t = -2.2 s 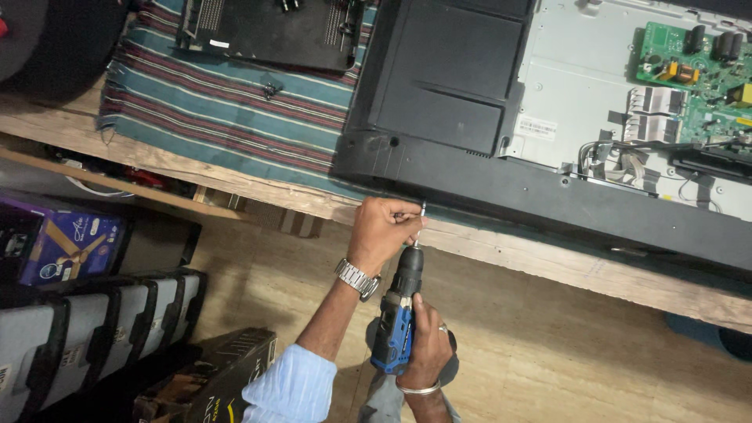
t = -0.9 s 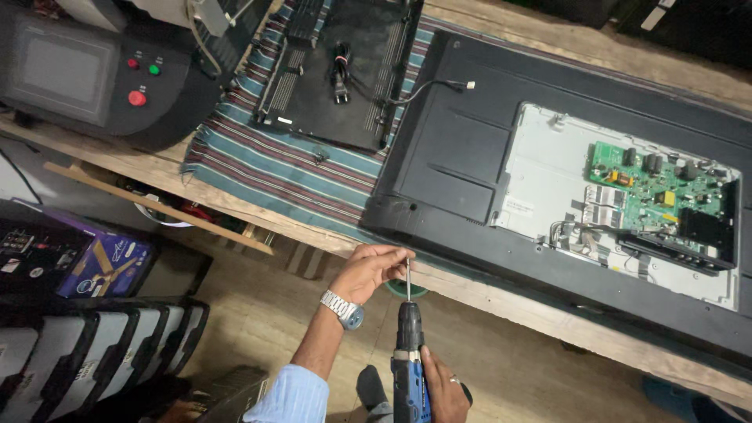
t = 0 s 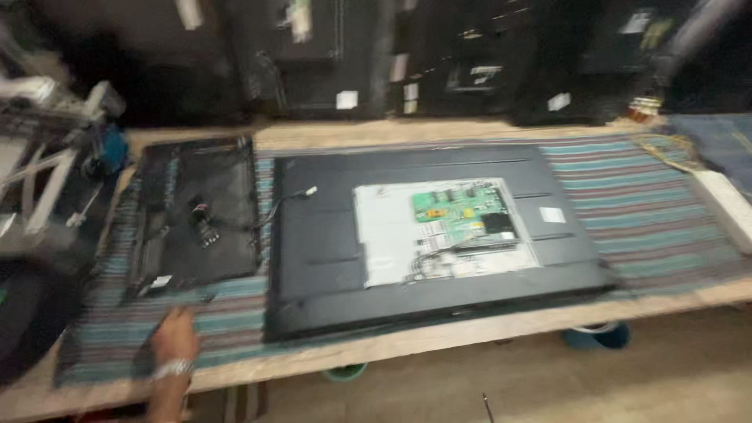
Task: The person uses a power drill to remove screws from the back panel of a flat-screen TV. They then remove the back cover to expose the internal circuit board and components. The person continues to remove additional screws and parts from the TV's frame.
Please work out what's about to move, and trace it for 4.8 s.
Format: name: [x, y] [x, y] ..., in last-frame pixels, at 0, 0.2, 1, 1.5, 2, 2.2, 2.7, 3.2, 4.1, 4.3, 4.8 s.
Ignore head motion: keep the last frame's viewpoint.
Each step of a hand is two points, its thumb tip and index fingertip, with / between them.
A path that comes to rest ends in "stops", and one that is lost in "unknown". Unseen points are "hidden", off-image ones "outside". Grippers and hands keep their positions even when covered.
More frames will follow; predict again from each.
blue and black cordless drill: [489, 411] [545, 401] [592, 261] stops
long black plastic TV cover strip: [452, 298] [452, 298] [439, 300] [421, 303] [425, 315] [422, 318] [419, 297] [419, 334] [417, 341] stops
strip of grey tape: hidden hidden hidden hidden hidden hidden hidden hidden [397, 263] [399, 266] [363, 242]
left hand: [195, 335]/[191, 313] [272, 280]/[265, 255] [358, 337]/[351, 291] [385, 325]/[376, 281] [383, 318]/[380, 290] [380, 324]/[381, 290] [376, 305]/[378, 259] [373, 336]/[381, 300] [387, 273]/[387, 275] [389, 276]/[390, 276] [359, 244]/[353, 239]
right hand: outside/[477, 384] [550, 406]/[570, 369] [610, 265]/[596, 239] [462, 307]/[446, 265] [467, 293]/[454, 276] [467, 298]/[450, 279] [470, 286]/[445, 254] [461, 319]/[448, 281] [462, 326]/[448, 289] [465, 326]/[446, 289] [459, 330]/[446, 290]

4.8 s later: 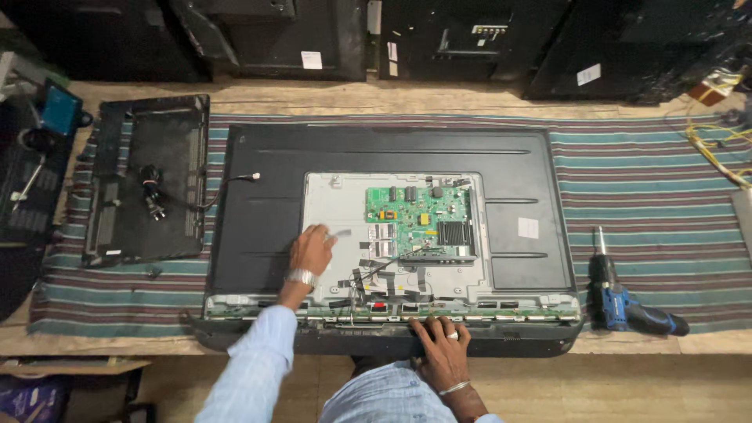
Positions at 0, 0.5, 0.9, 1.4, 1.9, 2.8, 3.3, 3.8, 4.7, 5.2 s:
long black plastic TV cover strip: [382, 342] [389, 339] [402, 309] [412, 303] [415, 301] [413, 289] stops
wooden tool drawer with pink lining: hidden hidden hidden hidden hidden hidden [536, 369] [575, 410] [574, 420] [574, 420]
thin black cable with white connector: [376, 273] [398, 260] [414, 251] [421, 252] [420, 254] [414, 248] hidden hidden hidden hidden
left hand: [333, 238]/[327, 231] [385, 262]/[389, 258] [389, 253]/[394, 245] [397, 252]/[399, 251] [401, 254]/[404, 257] [397, 250]/[400, 248] [394, 262]/[393, 258] [439, 269]/[443, 259] outside/[536, 413] [521, 409]/[523, 388]
right hand: [416, 359]/[411, 317] [419, 352]/[416, 311] [436, 317]/[421, 277] [451, 305]/[430, 270] [436, 305]/[431, 266] [553, 332]/[557, 337] [576, 346]/[563, 351] [492, 413]/[496, 403] [505, 416]/[519, 393] [503, 412]/[507, 403]

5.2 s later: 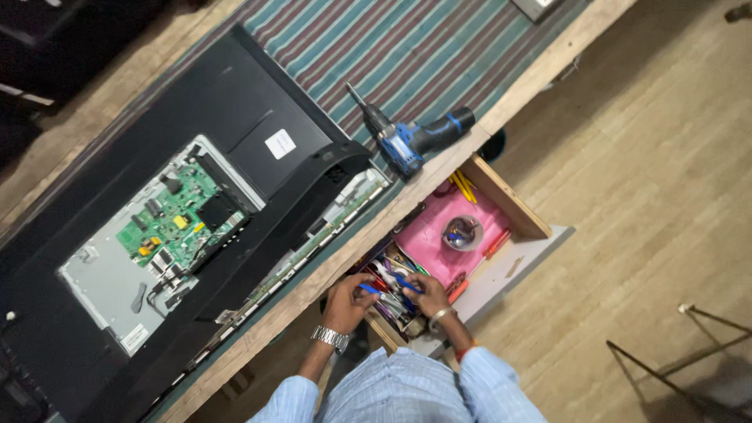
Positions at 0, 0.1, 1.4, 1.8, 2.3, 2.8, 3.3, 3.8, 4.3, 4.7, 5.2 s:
long black plastic TV cover strip: [229, 280] [229, 280] [229, 280] [215, 293] [232, 289] [239, 285] [254, 279] stops
blue-handled wire cutters: [407, 283] [406, 285] [213, 273] [183, 281] [179, 282] [170, 280] [181, 274] [168, 272] [170, 270] [196, 234] [236, 214]
thin black cable with white connector: hidden hidden hidden [107, 295] [113, 295] [111, 291] [107, 291] [114, 290] [122, 282] [113, 278] [68, 300]
left hand: [376, 297]/[371, 278] [384, 300]/[377, 272] [173, 282]/[173, 282] [179, 261]/[182, 258] [184, 258]/[189, 258] [185, 257]/[188, 256] [183, 257]/[186, 257] [185, 256]/[189, 256] [188, 250]/[193, 250] [189, 256]/[191, 254] [132, 255]/[143, 257]
right hand: [401, 291]/[403, 280] [406, 294]/[405, 285] [205, 293]/[200, 256] [181, 292]/[179, 266] [178, 290]/[178, 270] [172, 290]/[172, 271] [186, 280]/[180, 266] [171, 282]/[166, 266] [173, 277]/[171, 261] [190, 243]/[185, 224] [223, 222]/[229, 211]

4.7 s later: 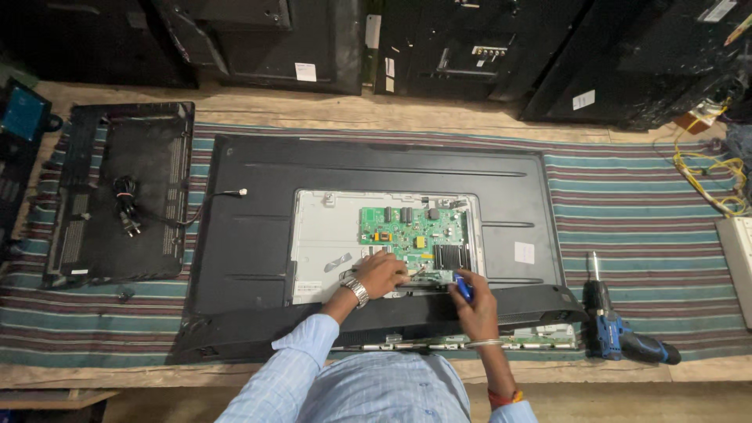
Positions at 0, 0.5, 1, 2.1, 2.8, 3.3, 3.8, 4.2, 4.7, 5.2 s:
blue-handled wire cutters: [462, 286] [499, 299] [503, 243] [504, 256] stops
thin black cable with white connector: [414, 275] [400, 273] [400, 273] [433, 273] [427, 271] [446, 270] [453, 277] [452, 277] [439, 278] [420, 266]
left hand: [405, 279]/[402, 276] [381, 246]/[378, 250] [346, 254]/[341, 261] [424, 270]/[425, 265] [426, 278]/[415, 265] [434, 274]/[439, 270] [439, 288]/[444, 277] [440, 280]/[444, 272] [436, 280]/[436, 267] [421, 269]/[417, 263]
right hand: [450, 287]/[458, 272] [486, 296]/[488, 289] [497, 256]/[508, 236] [445, 278]/[443, 277] [445, 283]/[441, 275] [462, 281]/[456, 270] [465, 292]/[457, 283] [465, 296]/[452, 282] [463, 293]/[455, 284] [430, 276]/[435, 274]

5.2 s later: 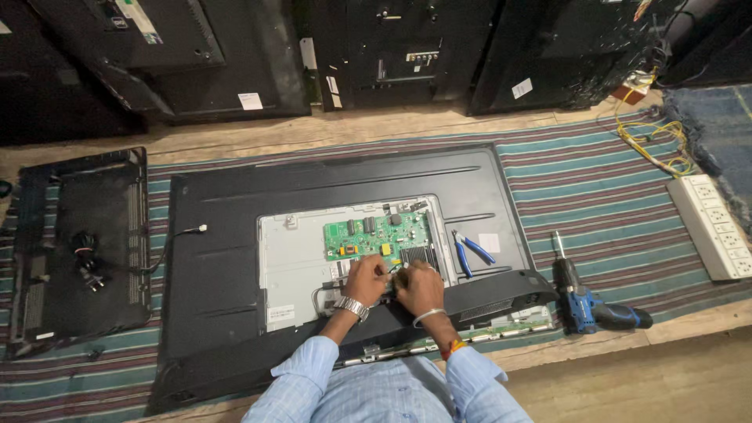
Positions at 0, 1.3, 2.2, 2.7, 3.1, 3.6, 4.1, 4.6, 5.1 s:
blue-handled wire cutters: [469, 250] [469, 250] [468, 240] [560, 289] [520, 369] [588, 401] outside [507, 406] [500, 406]
wooden tool drawer with pink lining: hidden hidden hidden hidden [503, 355] [503, 355] [530, 389] [557, 413] [560, 418]
thin black cable with white connector: [391, 273] [342, 332] [326, 378] [333, 383] [379, 320] stops
left hand: [388, 276]/[383, 271] [341, 295]/[343, 298] [326, 344]/[320, 346] [343, 352]/[336, 346] [458, 336]/[445, 316] outside/[536, 396] outside/[543, 415] outside outside
right hand: [396, 281]/[401, 279] [389, 276]/[380, 267] [462, 255]/[472, 252] [547, 306]/[556, 308] [518, 392]/[525, 385] outside outside [506, 417]/[516, 416] outside/[508, 419]

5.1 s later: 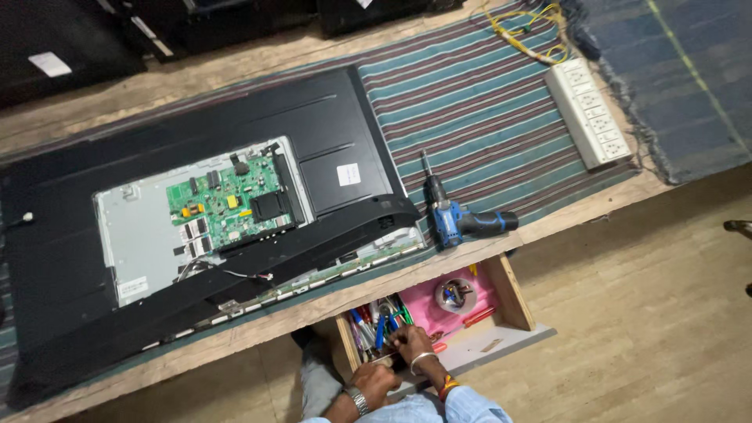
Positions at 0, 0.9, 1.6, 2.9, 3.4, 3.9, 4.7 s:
long black plastic TV cover strip: [215, 287] [215, 287] [215, 287] [223, 290] [221, 318] [198, 305] outside
wooden tool drawer with pink lining: [437, 323] [384, 320] hidden hidden hidden hidden hidden
thin black cable with white connector: [235, 274] [235, 274] [235, 274] [235, 274] [246, 295] [184, 299] hidden
left hand: [394, 398]/[392, 389] [310, 332]/[317, 318] [124, 359]/[127, 344] [111, 388]/[95, 372] [98, 398]/[86, 347] outside/[26, 408] outside
right hand: [394, 338]/[392, 334] [349, 313]/[345, 311] [162, 342]/[160, 348] [308, 267]/[284, 229] [318, 279]/[298, 251] [267, 240]/[254, 216] [230, 264]/[222, 255]

